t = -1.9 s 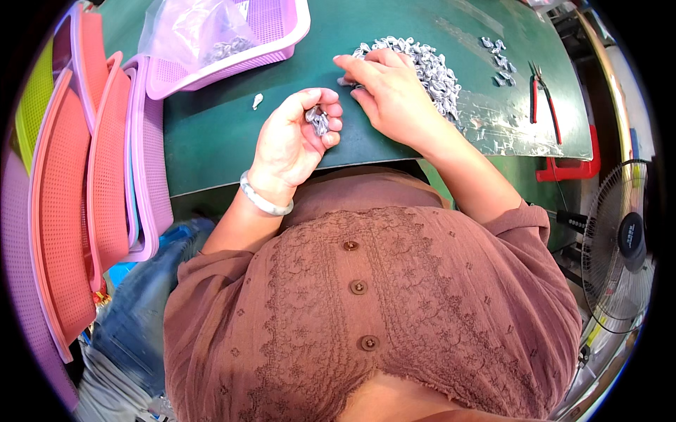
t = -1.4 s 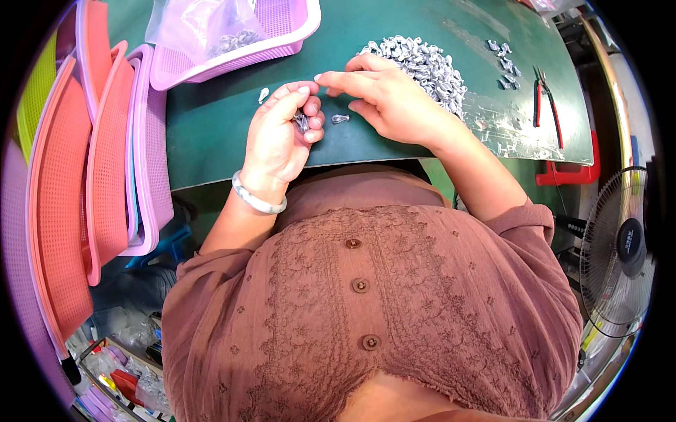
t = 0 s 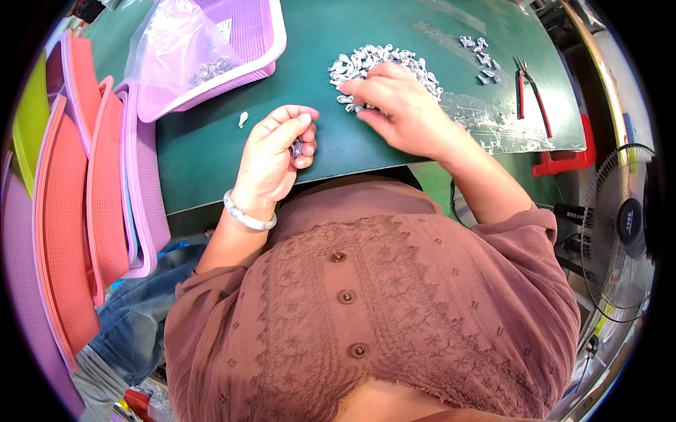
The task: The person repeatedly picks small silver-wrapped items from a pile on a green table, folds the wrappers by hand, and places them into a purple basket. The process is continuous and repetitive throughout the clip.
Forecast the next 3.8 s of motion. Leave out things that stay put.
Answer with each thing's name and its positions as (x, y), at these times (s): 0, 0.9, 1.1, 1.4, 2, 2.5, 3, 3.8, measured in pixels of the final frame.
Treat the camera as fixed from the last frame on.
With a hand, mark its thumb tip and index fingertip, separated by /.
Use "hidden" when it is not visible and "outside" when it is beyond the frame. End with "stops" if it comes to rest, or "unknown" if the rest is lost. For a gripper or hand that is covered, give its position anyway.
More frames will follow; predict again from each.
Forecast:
handful of small silver pieces: (296, 148) (295, 149) (299, 152) (306, 158) (311, 159) (313, 159) (315, 155) (314, 146)
left hand: (305, 116)/(313, 116) (302, 118)/(312, 116) (308, 121)/(317, 119) (316, 126)/(328, 121) (322, 122)/(329, 127) (325, 122)/(334, 127) (326, 125)/(336, 122) (312, 118)/(329, 117)
right hand: (367, 112)/(349, 89) (336, 130)/(328, 95) (341, 130)/(338, 88) (346, 125)/(340, 81) (344, 130)/(340, 83) (346, 129)/(342, 80) (344, 130)/(339, 85) (366, 126)/(350, 102)

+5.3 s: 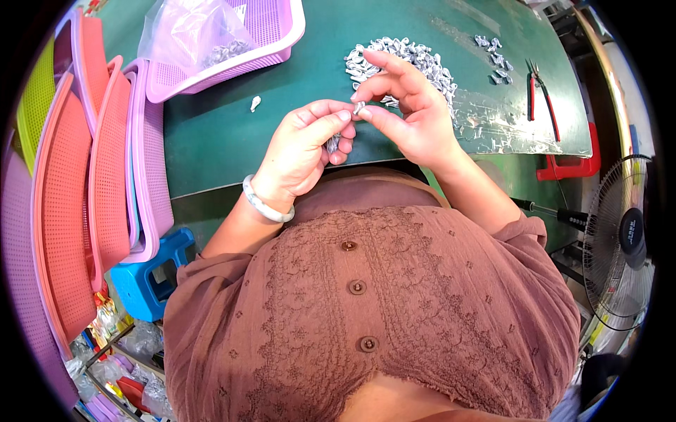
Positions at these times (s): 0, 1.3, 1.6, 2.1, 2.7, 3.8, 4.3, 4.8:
handful of small silver pieces: (333, 142) (335, 146) (340, 146) (334, 131) (327, 115) hidden (325, 118) (330, 119)
small silver piece: (358, 108) (366, 105) (374, 104) (378, 100) (368, 101) stops
left hand: (343, 112)/(354, 115) (354, 112)/(361, 115) (361, 110)/(368, 112) (366, 103)/(371, 103) (359, 106)/(363, 97) (353, 105)/(360, 104) (361, 110)/(360, 101) (363, 113)/(361, 104)
right hand: (367, 110)/(367, 56) (381, 104)/(363, 70) (386, 104)/(367, 73) (391, 102)/(376, 74) (379, 109)/(382, 67) (375, 112)/(377, 73) (374, 113)/(371, 76) (381, 114)/(381, 75)

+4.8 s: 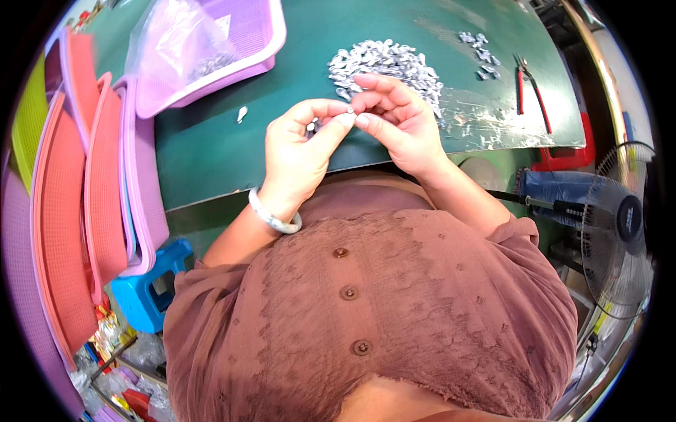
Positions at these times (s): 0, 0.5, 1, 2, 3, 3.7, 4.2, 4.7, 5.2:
handful of small silver pieces: (313, 128) (311, 136) (309, 144) hidden (318, 147) (315, 145) (315, 150) (308, 136) (299, 139)
small silver piece: (351, 110) (490, 77) hidden hidden hidden hidden hidden hidden hidden
small silver piece: hidden hidden (375, 106) (340, 114) (339, 117) (339, 116) (340, 116) (311, 124) hidden
left hand: (345, 120)/(343, 110) (322, 116)/(331, 114) (314, 113)/(329, 109) (336, 117)/(343, 110) (325, 110)/(338, 120) (320, 109)/(335, 121) (327, 115)/(337, 119) (300, 112)/(316, 110) (298, 109)/(309, 111)
right hand: (363, 118)/(360, 80) (492, 85)/(495, 67) (382, 109)/(371, 82) (350, 119)/(349, 74) (348, 124)/(339, 80) (349, 121)/(346, 77) (351, 123)/(349, 79) (360, 103)/(348, 72) (350, 114)/(321, 100)

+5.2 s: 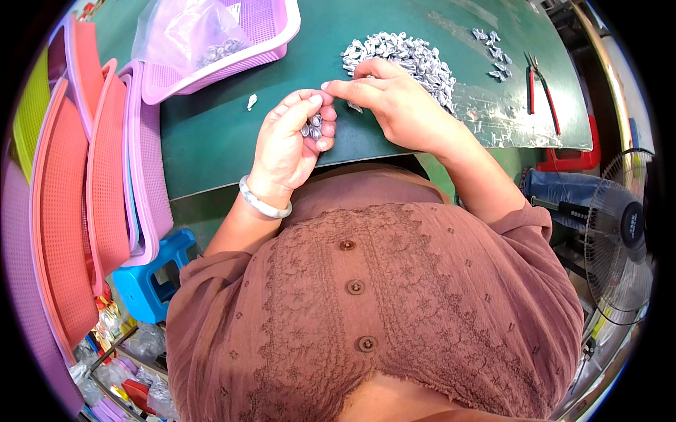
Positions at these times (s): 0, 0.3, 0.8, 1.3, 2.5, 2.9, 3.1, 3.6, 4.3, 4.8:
handful of small silver pieces: (313, 127) (311, 128) (308, 129) (321, 134) (324, 144) (323, 141) (323, 142) (319, 130) stops
small silver piece: (355, 107) (346, 115) (346, 110) (352, 102) (351, 104) (351, 103) (351, 104) (336, 106) hidden hidden
left hand: (313, 97)/(324, 99) (312, 97)/(324, 100) (310, 99)/(323, 100) (326, 101)/(337, 101) (337, 106)/(345, 114) (338, 107)/(344, 106) (340, 108)/(344, 106) (322, 104)/(330, 100) (312, 101)/(323, 101) (318, 103)/(328, 101)
right hand: (365, 104)/(337, 88) (364, 109)/(339, 95) (359, 111)/(342, 76) (364, 101)/(348, 71) (364, 109)/(359, 58) (363, 109)/(360, 60) (364, 109)/(361, 60) (375, 94)/(365, 57) (341, 86)/(334, 56) (351, 90)/(343, 51)

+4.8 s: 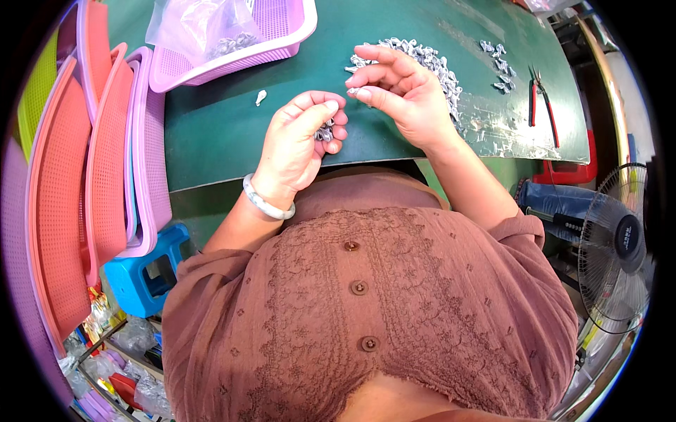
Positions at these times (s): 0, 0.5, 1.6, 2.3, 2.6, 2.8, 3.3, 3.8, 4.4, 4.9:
handful of small silver pieces: (324, 131) (331, 135) (330, 138) (332, 134) (330, 130) (316, 121) (146, 12) (174, 6) hidden hidden
small silver piece: (353, 92) (356, 97) (357, 101) (356, 107) (349, 106) hidden hidden hidden hidden hidden
left hand: (329, 103)/(339, 102) (340, 104)/(349, 105) (342, 104)/(347, 107) (342, 106)/(350, 103) (331, 101)/(338, 103) (312, 98)/(324, 96) outside outside outside (313, 104)/(317, 96)
right hand: (363, 92)/(357, 53) (365, 98)/(357, 61) (364, 108)/(364, 63) (364, 114)/(367, 65) (371, 109)/(368, 67) (382, 96)/(379, 62) (368, 100)/(357, 70) (369, 97)/(358, 71) (364, 94)/(347, 72) (350, 102)/(336, 69)

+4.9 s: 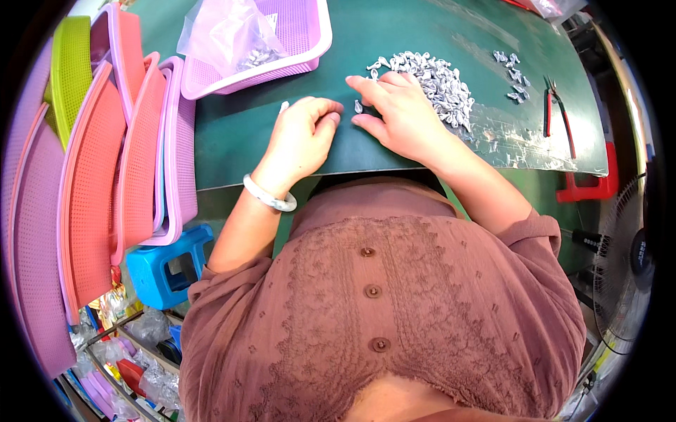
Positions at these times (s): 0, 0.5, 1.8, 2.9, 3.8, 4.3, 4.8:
small silver piece: (358, 107) (352, 107) (363, 119) (359, 119) (331, 140) hidden hidden
left hand: (332, 115)/(336, 108) (335, 120)/(339, 114) (353, 115)/(359, 123) (347, 118)/(353, 117) (333, 117)/(344, 116) (348, 120)/(356, 117) (354, 120)/(358, 123)
right hand: (367, 114)/(354, 83) (362, 106)/(347, 83) (372, 121)/(365, 82) (389, 104)/(382, 70) (376, 116)/(366, 83) (374, 120)/(367, 83) (375, 127)/(370, 78)

